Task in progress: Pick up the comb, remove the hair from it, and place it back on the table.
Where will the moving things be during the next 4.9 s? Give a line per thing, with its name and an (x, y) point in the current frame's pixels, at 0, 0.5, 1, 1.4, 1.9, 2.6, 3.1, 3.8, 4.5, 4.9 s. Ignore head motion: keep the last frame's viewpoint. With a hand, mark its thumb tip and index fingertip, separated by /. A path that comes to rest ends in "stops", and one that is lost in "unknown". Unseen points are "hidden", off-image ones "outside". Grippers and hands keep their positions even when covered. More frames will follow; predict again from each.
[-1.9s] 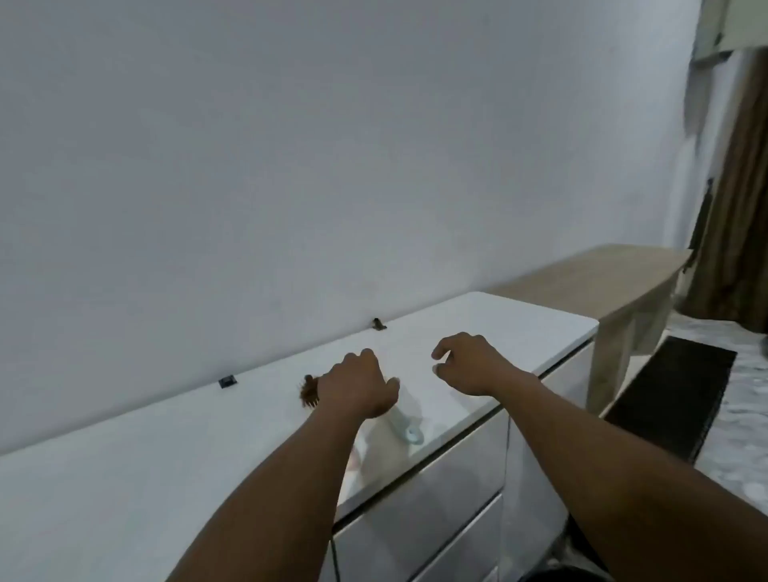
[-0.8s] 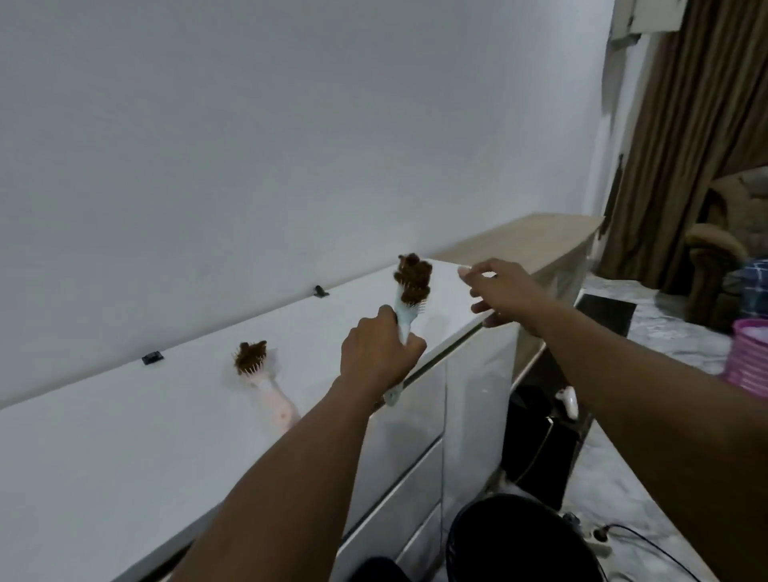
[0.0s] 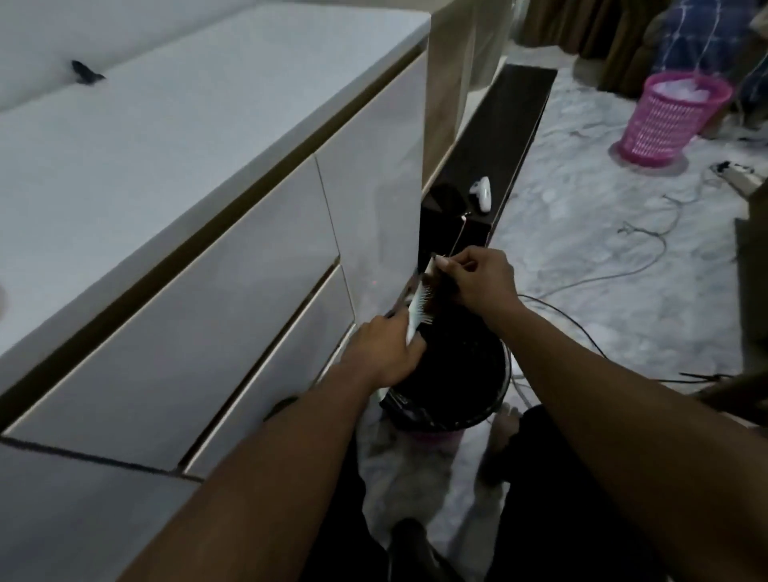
mint green hairbrush: (414, 324) (418, 357) (420, 354) (429, 356) (425, 356) (426, 351) (423, 347) (429, 348) (429, 351) (420, 355)
brown hair clump: (439, 286) (437, 336) (437, 330) (445, 334) (442, 334) (448, 333) (449, 331) hidden hidden hidden
left hand: (423, 331)/(408, 319) (418, 362)/(409, 353) (427, 352)/(420, 356) (435, 352)/(433, 356) (431, 350)/(428, 357) (432, 346)/(429, 353) (427, 344)/(423, 352) (435, 345)/(435, 350) (435, 351)/(431, 353) (427, 350)/(426, 356)
right hand: (439, 258)/(445, 272) (435, 316)/(441, 322) (438, 312)/(439, 321) (443, 318)/(444, 318) (434, 328)/(438, 325) (441, 323)/(445, 324) (443, 323)/(443, 321) (435, 313)/(436, 323) (448, 314)/(449, 319) (467, 314)/(461, 330)

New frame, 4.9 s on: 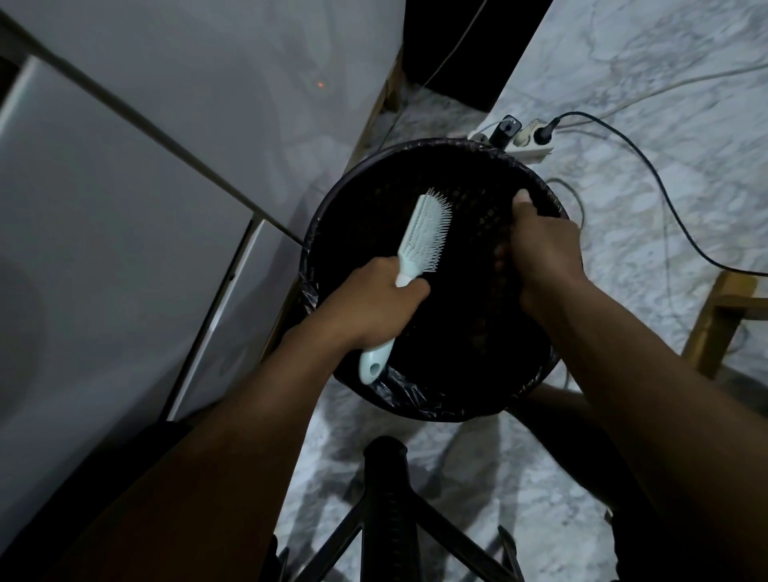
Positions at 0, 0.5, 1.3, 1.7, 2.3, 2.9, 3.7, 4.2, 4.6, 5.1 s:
mint green hairbrush: (408, 278) (418, 273) (411, 274) (420, 281) (412, 281) (381, 292) hidden hidden hidden hidden
left hand: (426, 281)/(422, 293) (430, 280)/(428, 292) (426, 279)/(420, 293) (435, 291)/(436, 297) (427, 297)/(425, 298) (408, 298)/(381, 310) unknown
right hand: (519, 192)/(502, 231) (493, 215)/(485, 237) (478, 217)/(478, 244) (440, 223)/(445, 253) (428, 223)/(445, 273) (461, 294)/(462, 293) unknown

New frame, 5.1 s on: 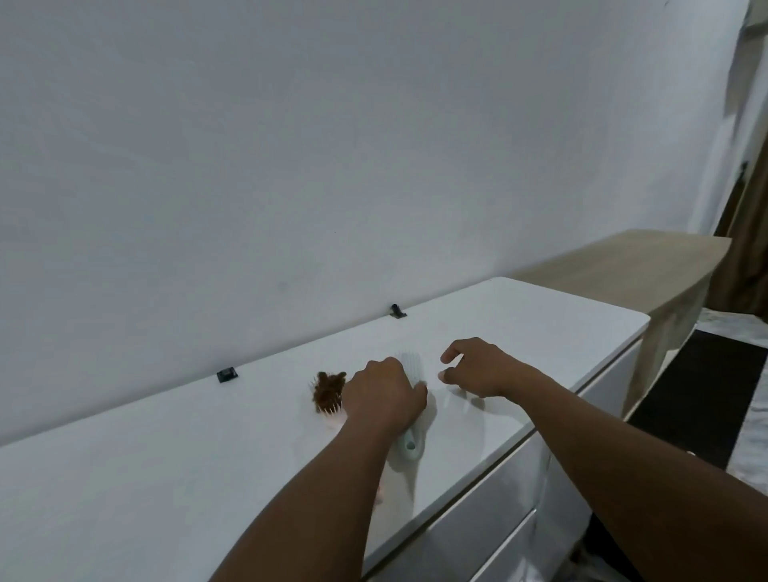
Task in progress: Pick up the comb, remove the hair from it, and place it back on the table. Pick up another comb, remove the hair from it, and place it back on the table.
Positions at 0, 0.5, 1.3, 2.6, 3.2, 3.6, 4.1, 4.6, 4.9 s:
pink hairbrush: (337, 419) (337, 419) (538, 386) outside outside outside outside stops
brown hair clump: (329, 390) (329, 390) (568, 324) outside outside outside outside outside outside
left hand: (420, 377)/(394, 375) (354, 417)/(321, 414) (566, 377)/(533, 383) outside outside outside outside stops
right hand: (438, 372)/(443, 360) (420, 380)/(423, 370) (582, 275)/(579, 286) outside outside outside outside outside outside

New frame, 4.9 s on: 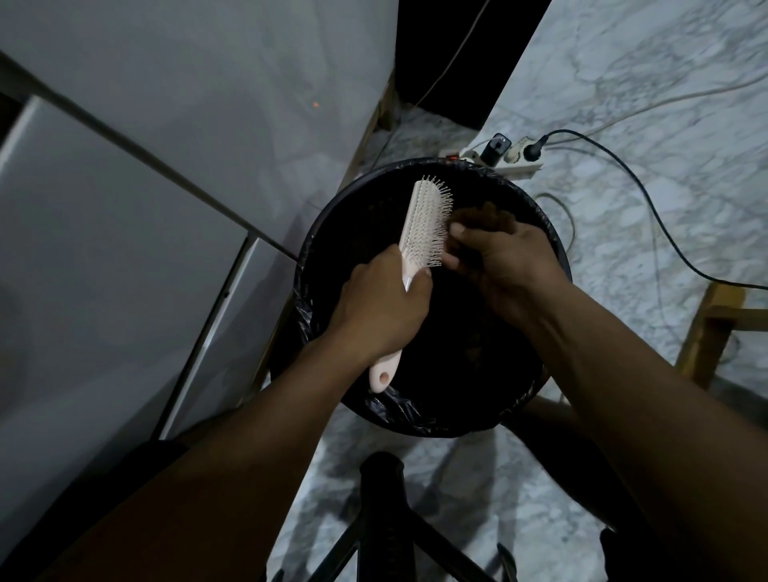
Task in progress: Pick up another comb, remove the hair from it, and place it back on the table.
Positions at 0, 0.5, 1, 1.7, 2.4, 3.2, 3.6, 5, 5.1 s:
pink hairbrush: (408, 278) (399, 281) (416, 289) (408, 286) (426, 293) (419, 279) (409, 261) (393, 284) (401, 248)
left hand: (428, 265)/(412, 278) (418, 268)/(401, 287) (441, 280)/(429, 294) (427, 281)/(419, 287) (445, 297)/(438, 299) (433, 281)/(423, 302) (427, 266)/(423, 288) (426, 291)/(395, 297) (438, 258)/(391, 259)
right hand: (451, 231)/(450, 223) (460, 263)/(460, 254) (434, 225)/(453, 202) (428, 222)/(440, 244) (448, 202)/(463, 195) (439, 202)/(455, 262) (460, 194)/(447, 233) (451, 255)/(468, 227) (479, 212)/(494, 172)

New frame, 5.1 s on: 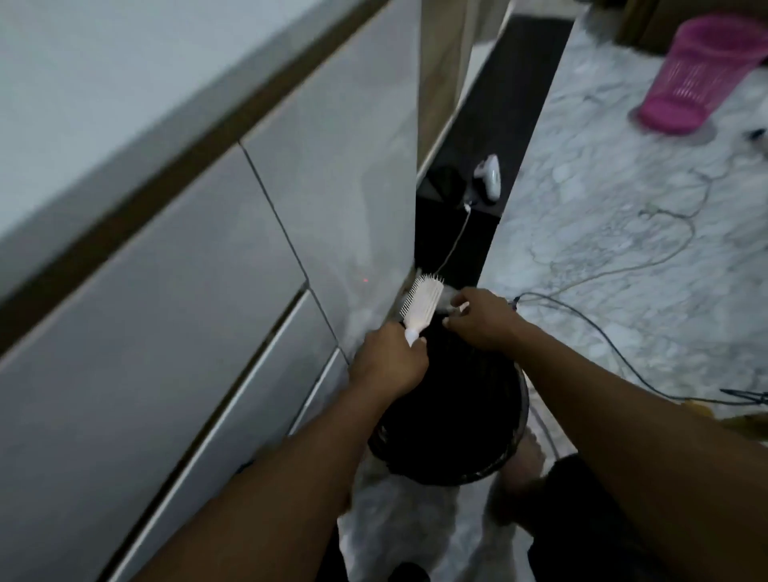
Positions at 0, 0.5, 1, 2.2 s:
pink hairbrush: (412, 334) (345, 93) hidden outside
left hand: (425, 335)/(408, 341) (376, 110)/(335, 137) unknown
right hand: (443, 321)/(452, 307) (474, 83)/(471, 40) unknown

